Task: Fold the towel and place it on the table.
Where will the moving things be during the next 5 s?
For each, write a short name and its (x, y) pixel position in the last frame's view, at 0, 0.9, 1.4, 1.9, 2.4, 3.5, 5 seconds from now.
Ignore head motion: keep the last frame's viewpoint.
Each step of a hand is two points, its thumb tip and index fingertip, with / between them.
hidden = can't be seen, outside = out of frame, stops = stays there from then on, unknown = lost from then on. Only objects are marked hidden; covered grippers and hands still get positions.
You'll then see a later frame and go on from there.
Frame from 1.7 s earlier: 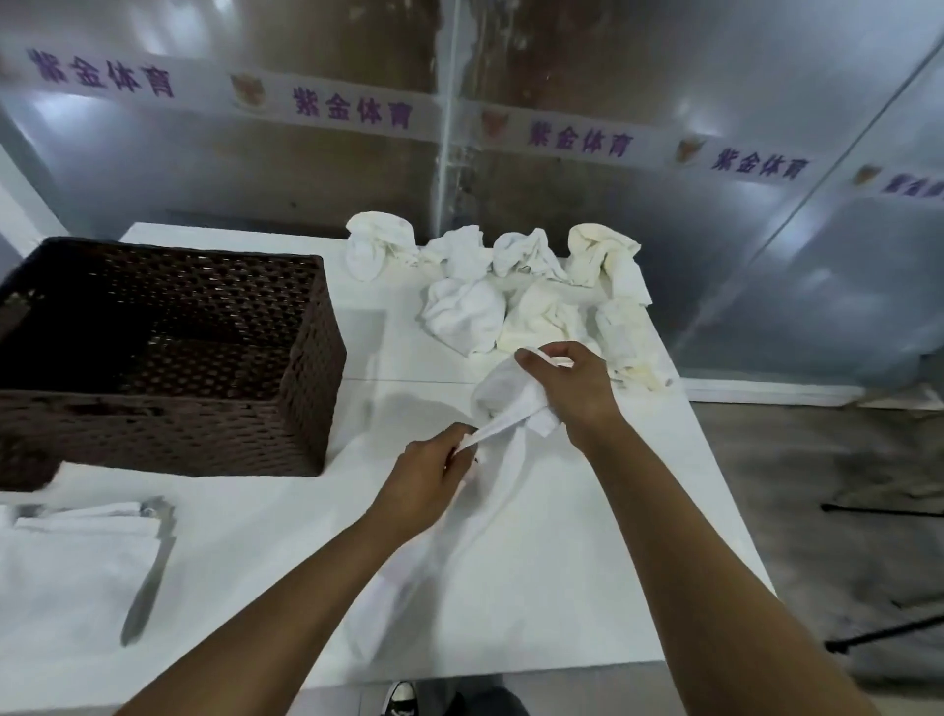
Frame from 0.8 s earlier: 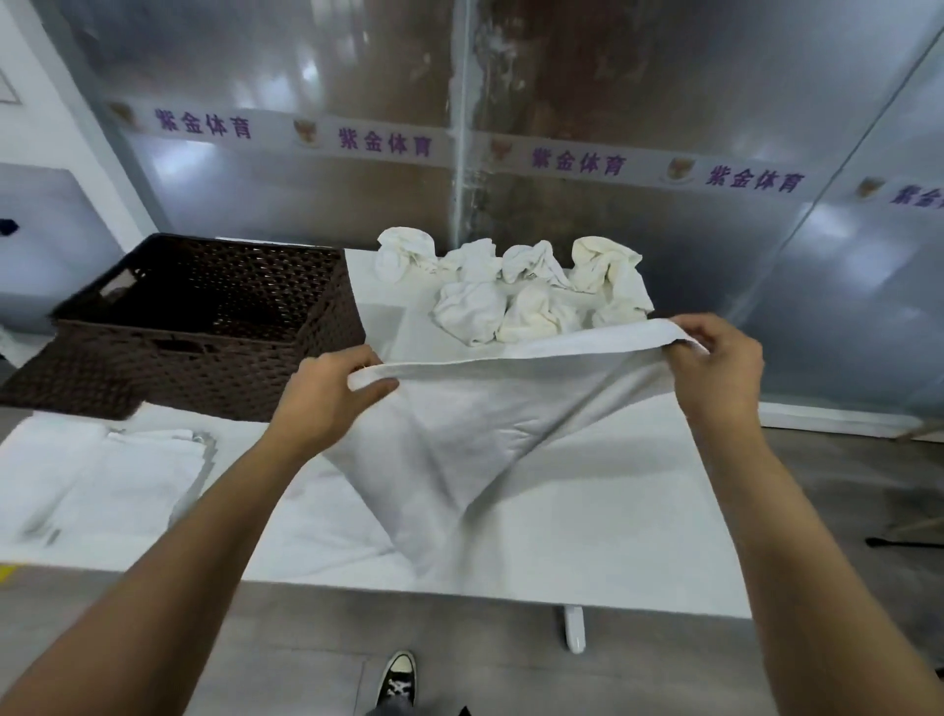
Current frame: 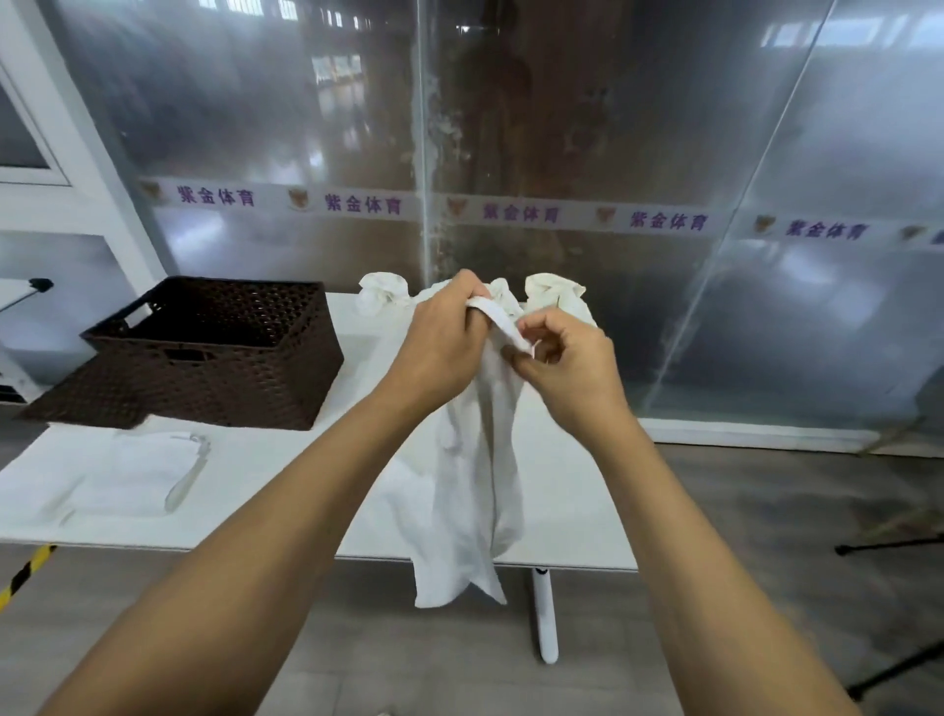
white towel with embossed lettering: (475, 458) (441, 438) (412, 468) (478, 511) (465, 459) (477, 428) (460, 451)
left hand: (472, 304)/(483, 314) (395, 232)/(387, 287) (215, 275)/(236, 303) (241, 390)/(247, 416) (277, 354)/(286, 370) (383, 382)/(357, 361) (404, 387)/(397, 370)
right hand: (509, 352)/(514, 341) (533, 448)/(533, 437) (645, 482)/(644, 475) (707, 488)/(706, 485) (654, 396)/(644, 382) (595, 380)/(600, 375) (578, 408)/(596, 396)

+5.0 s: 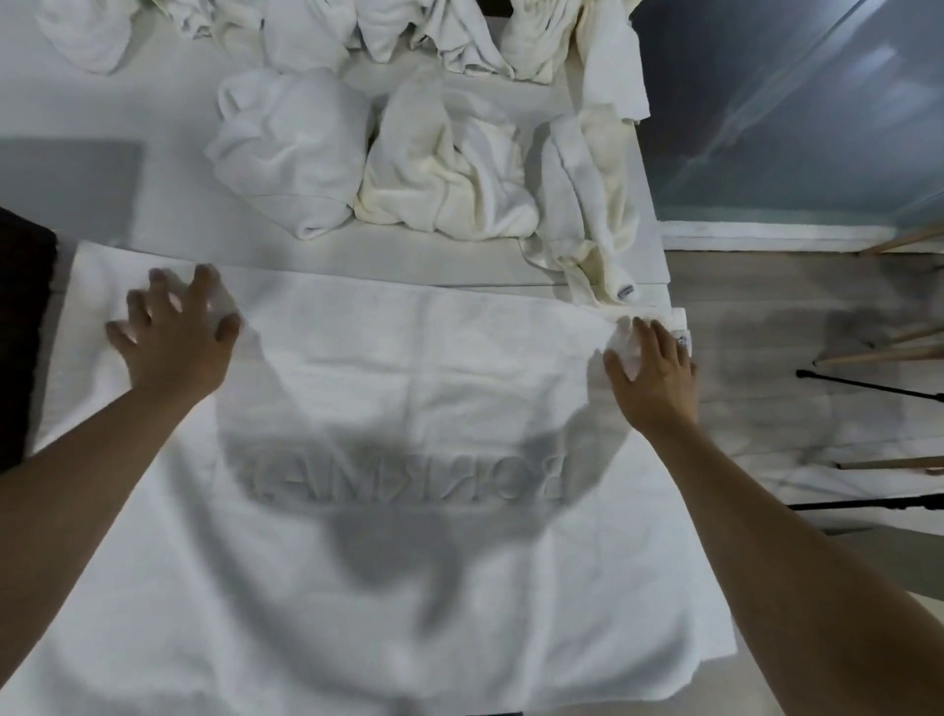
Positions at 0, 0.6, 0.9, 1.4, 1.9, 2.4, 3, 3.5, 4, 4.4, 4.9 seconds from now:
white towel with embossed lettering: (383, 480) (414, 468) (448, 496) (481, 510) (552, 548) (530, 654) outside (196, 558) (199, 535) (184, 516) (192, 517)
left hand: (235, 322)/(203, 277) (501, 542)/(467, 490) (665, 657)/(622, 592) (665, 674)/(612, 667) (713, 715)/outside outside outside outside outside outside (38, 687)/outside
right hand: (610, 354)/(642, 321) (625, 407)/(638, 347) (660, 420)/(652, 362) (677, 379)/(665, 344) (705, 360)/(701, 353) (699, 275)/(699, 272) (387, 191)/(380, 199) (56, 190)/(39, 179) (99, 341)/(98, 313) (324, 576)/(340, 527) (363, 678)/(372, 686)

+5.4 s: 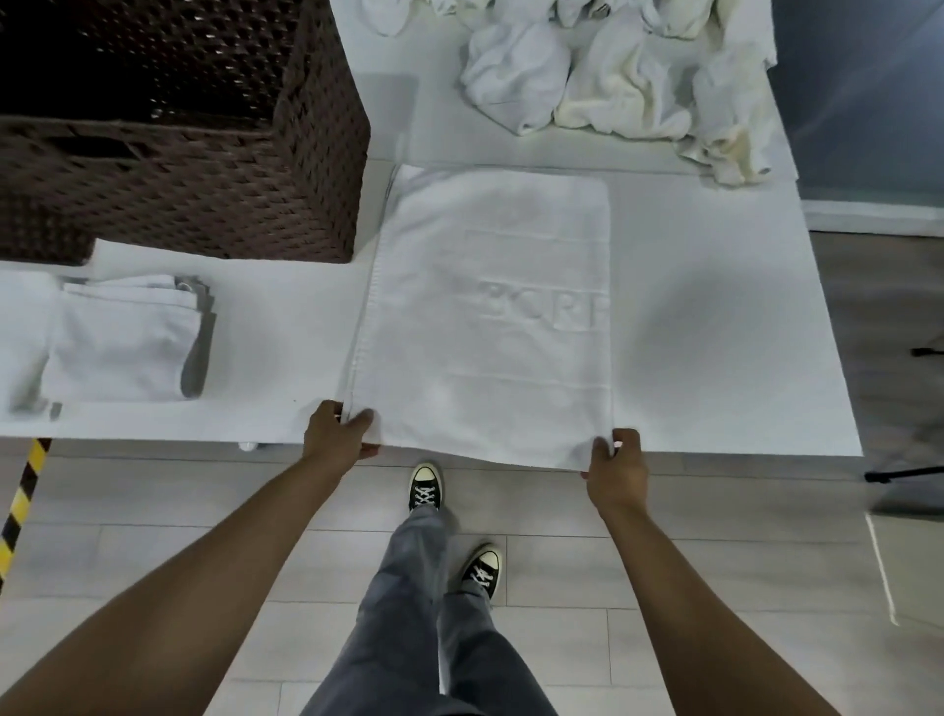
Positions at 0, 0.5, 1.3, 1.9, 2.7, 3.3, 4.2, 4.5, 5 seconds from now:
white towel with embossed lettering: (487, 313) (494, 370) (489, 280) (488, 275) (482, 279) (488, 307) (488, 376) (486, 375) (485, 363)
left hand: (370, 415)/(356, 419) (342, 469)/(360, 454) (357, 228)/(359, 260) (383, 212)/(367, 218) (459, 318)/(461, 286) (433, 397)/(444, 362) (417, 476)/(426, 448) (407, 420)/(405, 429) (426, 382)/(422, 358)
right hand: (602, 440)/(605, 441) (652, 448)/(648, 452) (630, 221)/(626, 228) (601, 211)/(601, 223) (570, 304)/(578, 282) (543, 387)/(545, 348) (555, 499)/(538, 447) (543, 458)/(544, 428) (561, 371)/(552, 366)

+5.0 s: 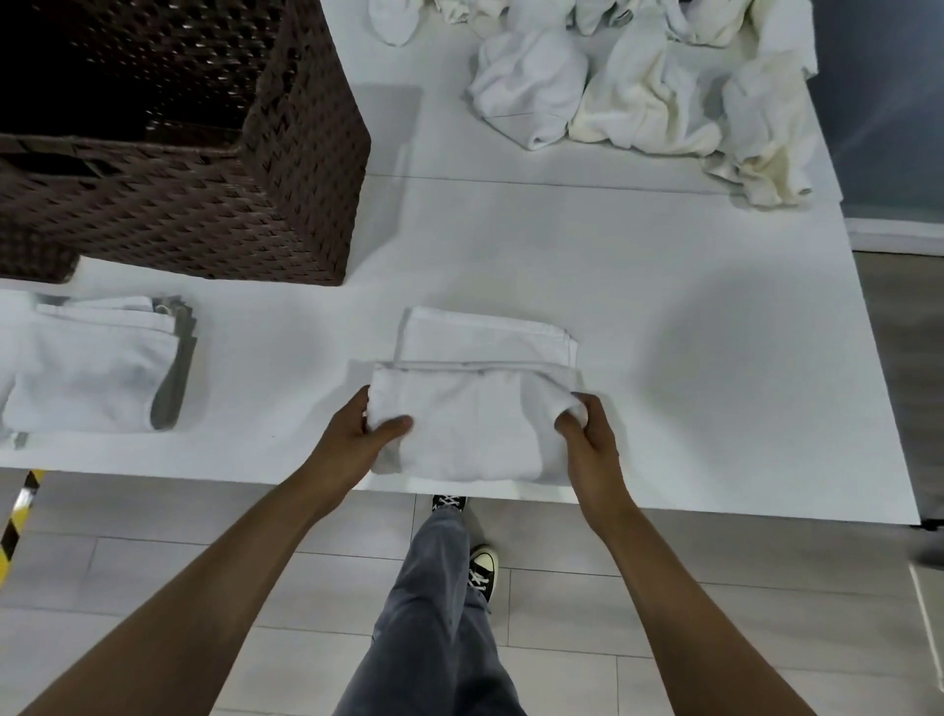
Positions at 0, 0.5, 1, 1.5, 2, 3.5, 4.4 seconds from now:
white towel with embossed lettering: (475, 402) (480, 386) (490, 376) (497, 367) (447, 396) (285, 385) (265, 353)
left hand: (410, 420)/(408, 392) (404, 329)/(406, 329) (434, 365)/(413, 339) (445, 365)/(453, 323) (414, 453)/(380, 411) (265, 350)/(260, 311) (444, 211)/(458, 200)
right hand: (560, 417)/(551, 407) (552, 377)/(553, 360) (558, 355)/(560, 360) (557, 369)/(580, 342) (461, 445)/(489, 394) (308, 295)/(318, 256) (549, 214)/(563, 172)

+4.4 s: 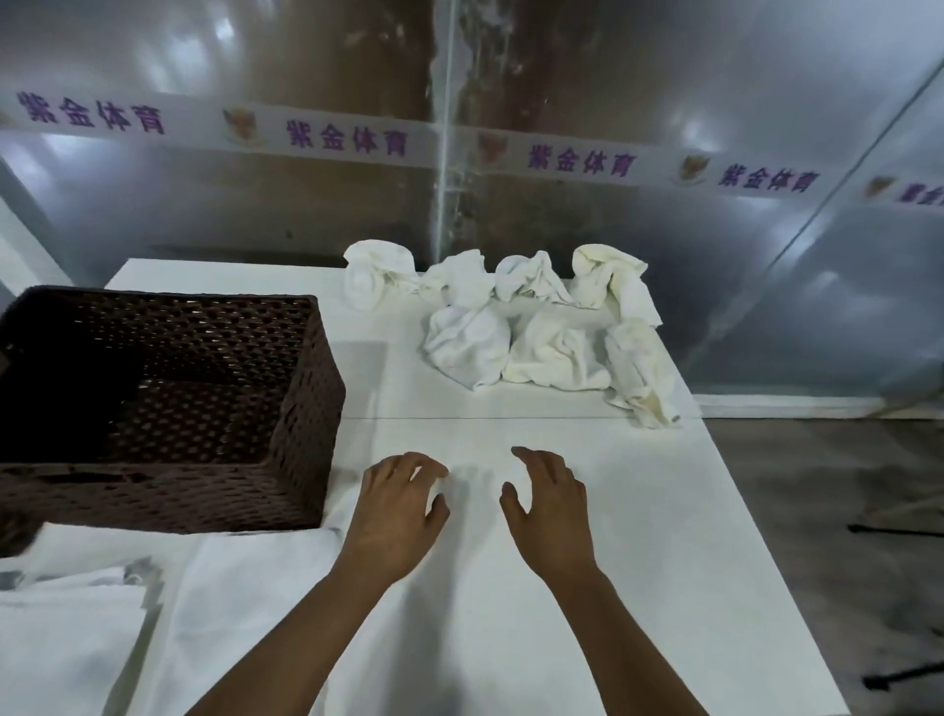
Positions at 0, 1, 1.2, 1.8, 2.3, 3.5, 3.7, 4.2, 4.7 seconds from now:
white towel with blue tag: (468, 345) (470, 340) (466, 345) (442, 381) (454, 472) (507, 558) (511, 555) (503, 459) (478, 367)
left hand: (436, 499)/(442, 482) (482, 384)/(478, 342) (483, 387)/(475, 350) (432, 434)/(428, 404) (448, 576)/(435, 508) (465, 511)/(479, 522) (493, 459)/(491, 471) (398, 404)/(367, 399) (316, 202)/(318, 191)
right hand: (510, 489)/(515, 455) (506, 373)/(501, 354) (507, 378)/(501, 358) (495, 406)/(490, 386) (497, 452)/(489, 425) (502, 490)/(516, 461) (535, 499)/(528, 462) (710, 316)/(696, 308) (691, 205)/(677, 214)

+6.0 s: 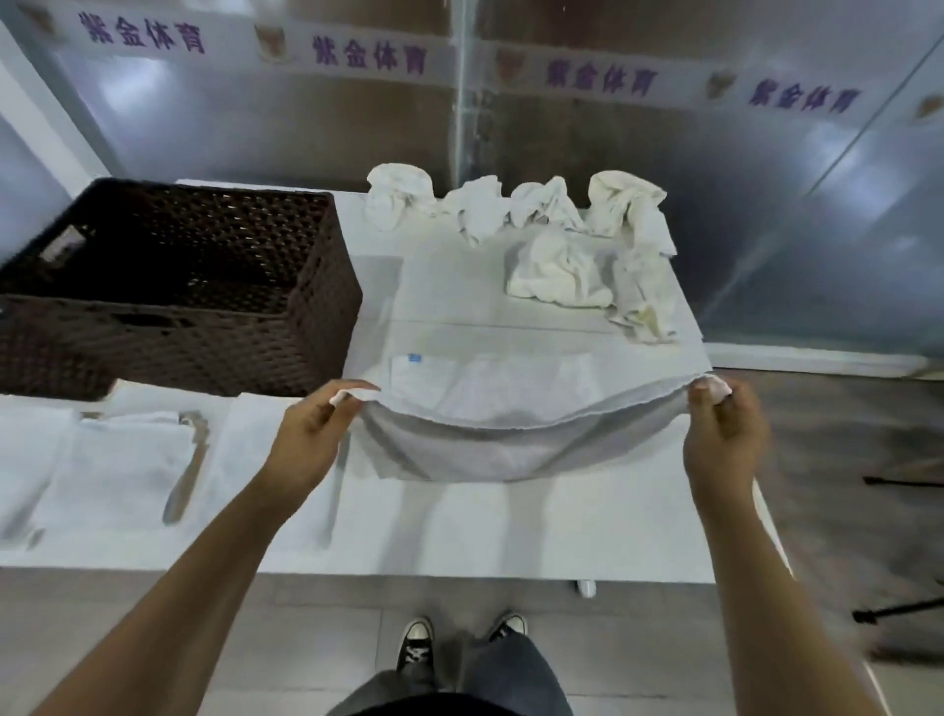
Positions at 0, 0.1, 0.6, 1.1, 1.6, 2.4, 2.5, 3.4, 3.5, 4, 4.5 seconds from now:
white towel with blue tag: (516, 418) (513, 456) (551, 543) (538, 512) (519, 477) (517, 469) (526, 461) (526, 454) (526, 457) (525, 469) (520, 480)
left hand: (353, 391)/(379, 391) (352, 440)/(379, 442) (377, 576)/(358, 623) (385, 472)/(375, 504) (403, 406)/(394, 423) (503, 536)/(489, 505) (504, 512)/(484, 483) (509, 598)/(505, 549) (501, 608)/(506, 553) (486, 544)/(485, 539) (443, 484)/(451, 504)
right hand: (700, 384)/(695, 383) (696, 435)/(691, 434) (713, 545)/(710, 567) (685, 460)/(678, 472) (641, 406)/(636, 415) (581, 468)/(577, 439) (593, 473)/(592, 448) (573, 533)/(576, 509) (575, 541)/(579, 514) (597, 580)/(596, 561) (600, 470)/(596, 470)

